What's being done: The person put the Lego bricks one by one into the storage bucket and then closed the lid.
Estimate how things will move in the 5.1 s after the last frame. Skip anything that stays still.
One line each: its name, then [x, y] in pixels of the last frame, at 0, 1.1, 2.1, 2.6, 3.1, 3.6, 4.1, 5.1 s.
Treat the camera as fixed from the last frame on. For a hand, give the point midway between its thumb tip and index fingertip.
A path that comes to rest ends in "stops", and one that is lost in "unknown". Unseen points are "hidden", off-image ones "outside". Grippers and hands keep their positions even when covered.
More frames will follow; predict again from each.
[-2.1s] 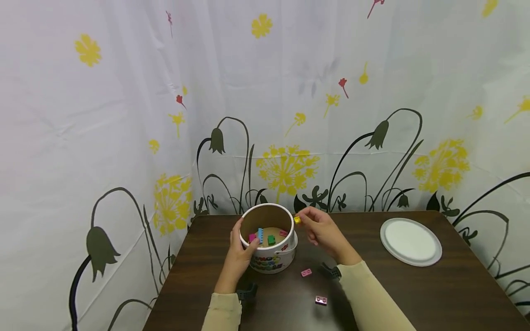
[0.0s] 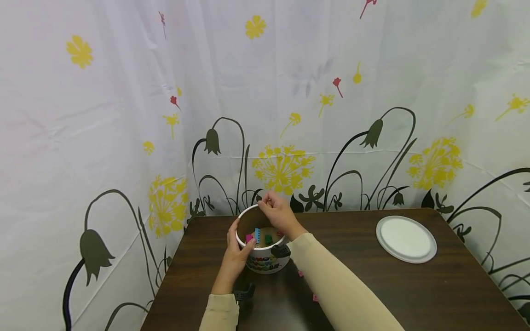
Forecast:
pink Lego brick: [301, 273] [301, 273] [301, 273] [303, 272] [303, 270] [303, 262] [307, 263] [259, 204]
right hand: [251, 204] [289, 221] [292, 264] [290, 268] [291, 268] [292, 260] [298, 257] [251, 201]

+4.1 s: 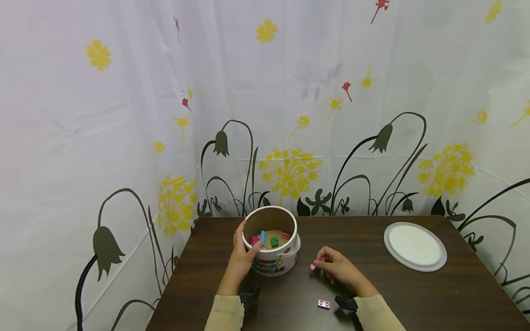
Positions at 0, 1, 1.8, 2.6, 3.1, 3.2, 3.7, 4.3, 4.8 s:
pink Lego brick: [313, 267] [266, 206] [264, 218] [271, 244] stops
right hand: [304, 260] [258, 202] [255, 212] [255, 212] [253, 215] [254, 214] [260, 214] [293, 250] [314, 293]

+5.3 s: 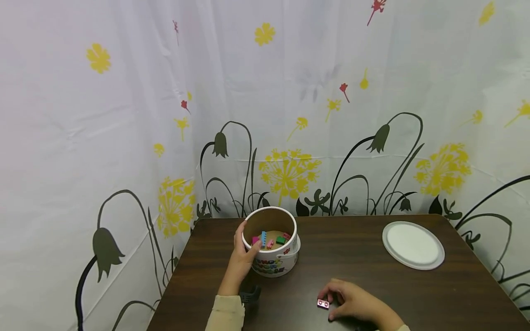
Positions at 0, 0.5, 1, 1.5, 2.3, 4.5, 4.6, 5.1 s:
pink Lego brick: [323, 303] [323, 295] [309, 245] [276, 203] [275, 211] hidden hidden hidden
round white bucket lid: [413, 245] [413, 245] [413, 245] [413, 245] [413, 245] [396, 256] [395, 258] [383, 243]
left hand: [244, 230] [244, 230] [244, 229] [243, 229] [244, 229] [355, 247] [357, 248] [344, 233]
right hand: [313, 304] [312, 292] [301, 238] [266, 198] [261, 204] [405, 249] [401, 251] [385, 225]

